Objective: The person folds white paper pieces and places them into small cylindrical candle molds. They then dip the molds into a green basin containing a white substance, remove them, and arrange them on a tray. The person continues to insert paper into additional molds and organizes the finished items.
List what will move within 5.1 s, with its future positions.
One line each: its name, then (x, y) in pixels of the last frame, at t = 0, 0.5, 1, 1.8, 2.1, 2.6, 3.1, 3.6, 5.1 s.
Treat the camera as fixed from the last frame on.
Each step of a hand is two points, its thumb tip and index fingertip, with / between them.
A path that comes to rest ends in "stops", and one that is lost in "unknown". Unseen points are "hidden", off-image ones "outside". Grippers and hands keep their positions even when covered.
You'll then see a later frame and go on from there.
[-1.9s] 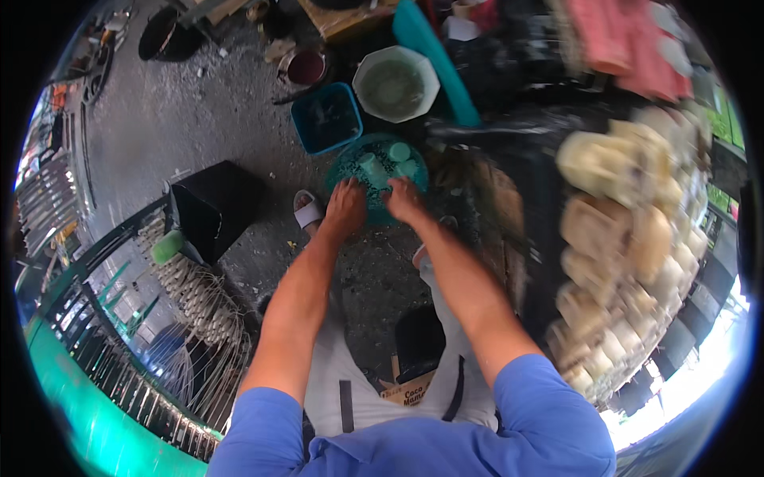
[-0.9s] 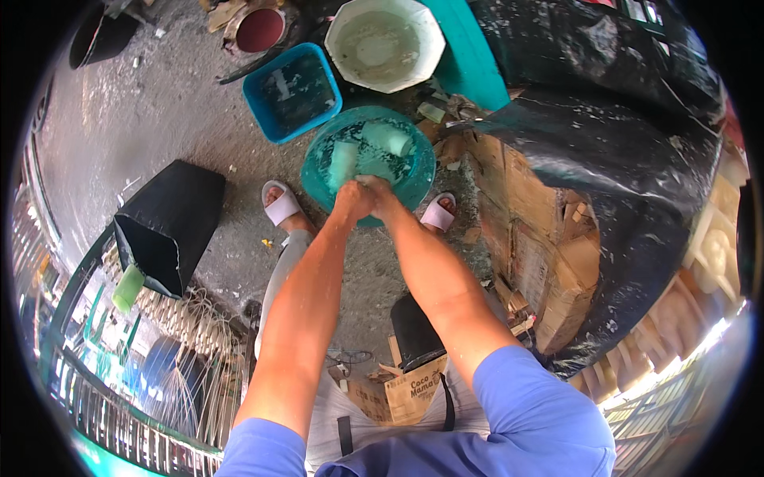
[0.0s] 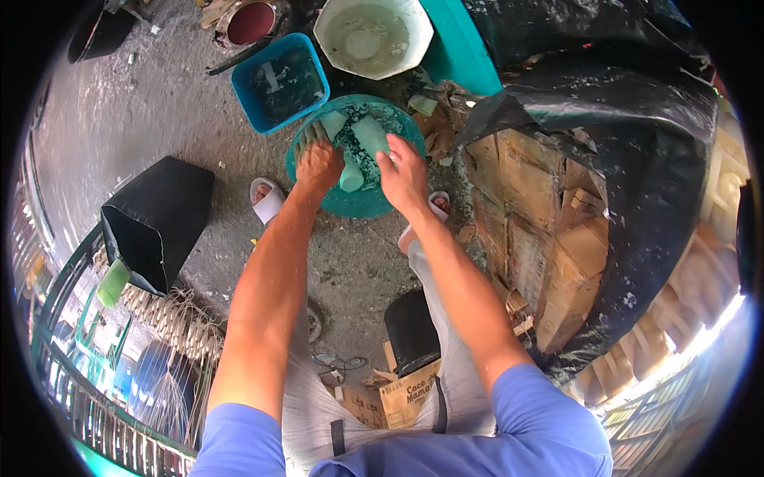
white cylindrical candle mold: hidden hidden hidden hidden hidden hidden (642, 209) (636, 183) (350, 131)
white cylindrical candle mold: hidden hidden hidden hidden hidden hidden (651, 241) (642, 220) (380, 141)
left hand: (336, 144)/(319, 122) (349, 108)/(349, 109) (329, 166)/(324, 156) (351, 177)/(348, 168) (353, 192)/(347, 180) (373, 211)/(360, 210) (377, 321)/(358, 262) (686, 278)/(701, 253) (353, 157)/(356, 125)
right hand: (379, 153)/(387, 137) (372, 97)/(362, 93) (398, 117)/(389, 128) (369, 184)/(368, 182) (367, 204)/(368, 202) (437, 146)/(447, 148) (379, 315)/(392, 257) (681, 269)/(688, 261) (386, 155)/(387, 132)

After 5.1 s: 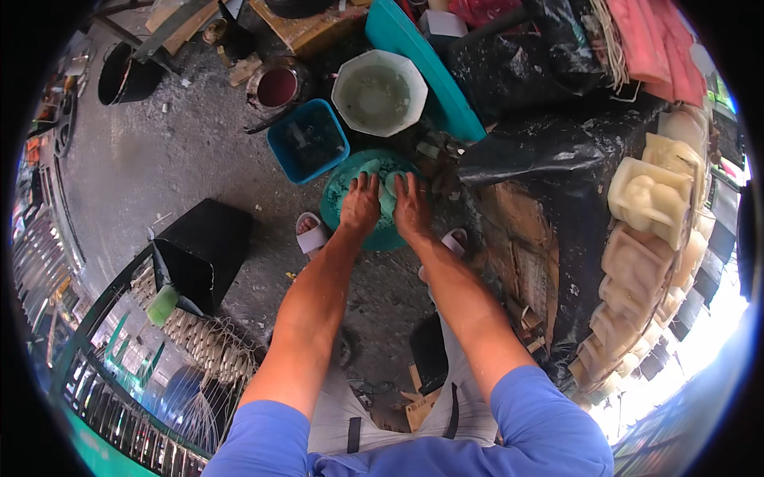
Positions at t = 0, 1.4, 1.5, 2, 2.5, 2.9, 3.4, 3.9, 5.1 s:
white cylindrical candle mold: hidden (662, 281) (669, 284) hidden (354, 215) (374, 170) hidden hidden hidden
white cylindrical candle mold: hidden hidden (643, 283) (683, 377) (394, 218) (394, 184) hidden hidden hidden
white cylindrical candle mold: (690, 255) (690, 255) (690, 255) (690, 255) (690, 255) (690, 255) (690, 255) (690, 255) (687, 234)
white cylindrical candle mold: (662, 245) (662, 245) (662, 245) (662, 245) (662, 245) (662, 245) (662, 245) (662, 245) (668, 230)
left hand: (373, 200)/(374, 173) (655, 294)/(657, 268) (665, 294)/(666, 268) unknown
right hand: (400, 197)/(399, 178) (636, 284)/(647, 276) (640, 289)/(651, 281) (661, 398)/(696, 370) (385, 233)/(411, 208) (374, 214)/(409, 193) (609, 395)/(623, 364) (664, 302)/(680, 290) (671, 250)/(687, 237)

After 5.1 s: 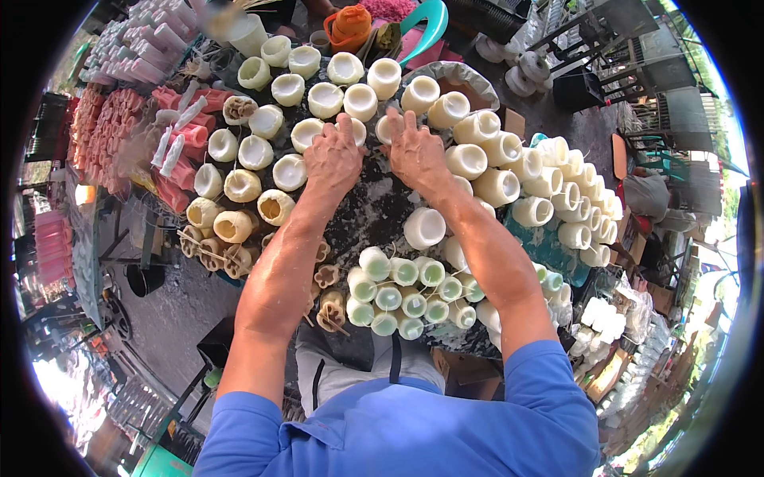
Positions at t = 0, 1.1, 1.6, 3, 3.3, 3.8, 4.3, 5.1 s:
white cylindrical candle mold: (350, 131) (304, 190) (223, 290) hidden (227, 238) hidden hidden hidden
white cylindrical candle mold: (390, 129) (331, 217) (224, 306) (235, 217) (231, 229) hidden hidden hidden
white cylindrical candle mold: hidden (345, 273) (239, 330) hidden (241, 235) hidden hidden hidden
white cylindrical candle mold: (361, 103) (361, 103) (361, 103) (361, 103) (361, 103) (361, 103) (364, 99) (331, 153)
left hand: (363, 152)/(341, 119) (264, 246)/(235, 208) (222, 312)/(203, 294) (239, 231)/(233, 223) (237, 257)/(225, 251) (202, 319)/(185, 310) (361, 131)/(349, 96) (333, 167)/(315, 132)
right hand: (386, 146)/(395, 112) (341, 246)/(316, 193) (236, 318)/(221, 295) (241, 219)/(235, 205) (246, 253)/(236, 237) (227, 365)/(226, 349) (429, 119)/(426, 71) (430, 126)/(410, 95)

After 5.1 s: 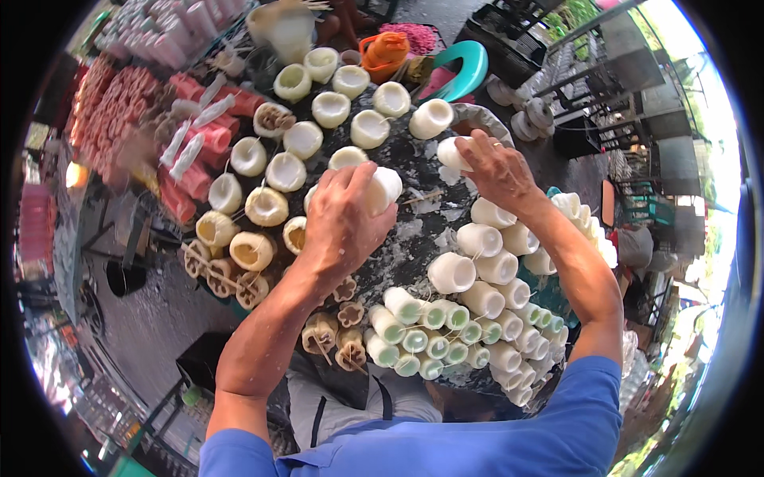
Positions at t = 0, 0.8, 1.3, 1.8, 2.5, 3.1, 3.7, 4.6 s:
white cylindrical candle mold: (381, 190) (190, 319) (219, 290) (216, 281) hidden hidden hidden hidden
white cylindrical candle mold: (455, 153) (177, 320) (215, 272) (216, 268) hidden hidden hidden hidden
white cylindrical candle mold: hidden (196, 338) (226, 285) hidden hidden hidden hidden hidden
white cylindrical candle mold: (431, 118) (431, 118) (431, 118) (431, 118) (431, 118) (451, 140) (242, 264) hidden
left hand: (386, 207)/(373, 166) (195, 326)/(182, 319) (226, 294)/(217, 287) (233, 300)/(223, 291) (250, 341)/(243, 329) (248, 354)/(239, 345) (210, 390)/(204, 385) (214, 390)/(209, 384)
right hand: (468, 174)/(457, 141) (192, 332)/(170, 309) (219, 278)/(213, 262) (230, 291)/(222, 272) (420, 177)/(449, 140) (447, 162)/(466, 116) (241, 275)/(242, 255) (241, 307)/(247, 291)

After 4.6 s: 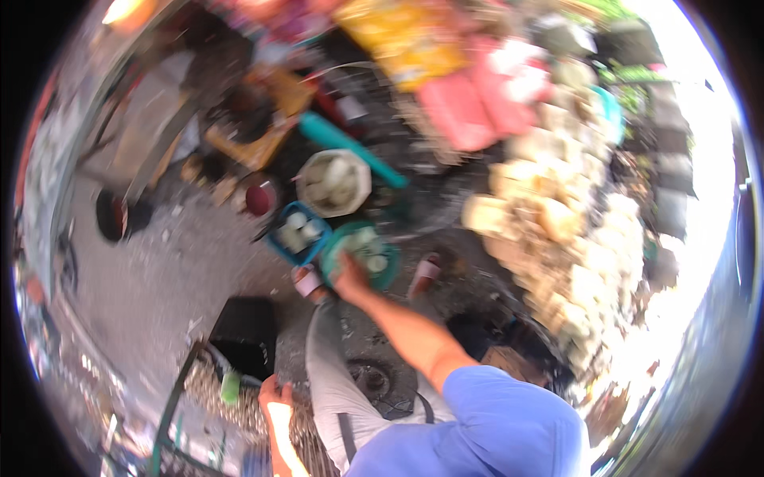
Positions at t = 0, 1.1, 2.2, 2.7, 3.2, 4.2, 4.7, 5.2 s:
left hand: (288, 385)/(275, 376) (368, 404)/(345, 397) (386, 411)/(362, 404) (387, 419)/(364, 415) (386, 422)/(365, 417) (383, 367)/(362, 356) (365, 380)/(348, 376) (359, 349)/(342, 342)
right hand: (331, 271)/(340, 251) (597, 250)/(605, 235) (610, 219)/(618, 221) (612, 203)/(623, 200) (645, 224)/(650, 214) (601, 330)/(611, 312) (588, 345)/(593, 326) (562, 379)/(566, 363)

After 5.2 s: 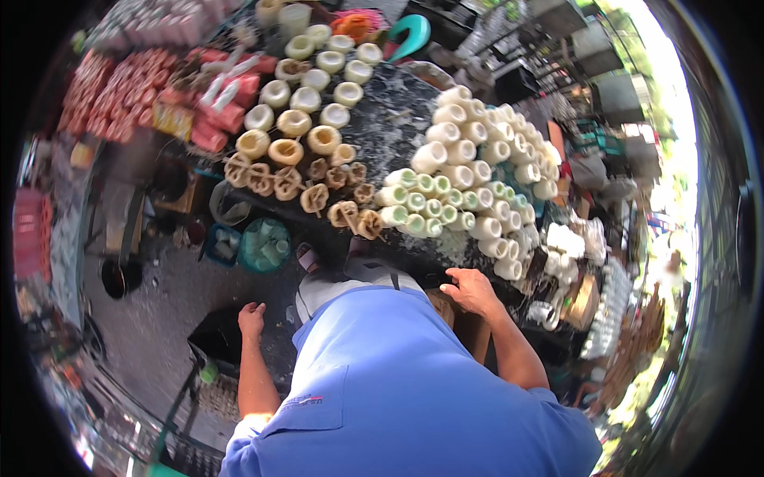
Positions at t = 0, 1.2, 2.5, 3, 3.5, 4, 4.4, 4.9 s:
left hand: (263, 305)/(257, 306) (310, 293)/(291, 281) (395, 211)/(385, 181) (385, 214)/(378, 198) (384, 215)/(379, 202) (379, 217)/(373, 201) (380, 214)/(374, 199) (382, 190)/(377, 172)
right hand: (444, 288)/(449, 272) (448, 276)/(455, 265) (403, 192)/(388, 185) (400, 193)/(389, 189) (397, 192)/(392, 190) (409, 186)/(394, 182) (409, 170)/(392, 165) (407, 178)/(394, 158)

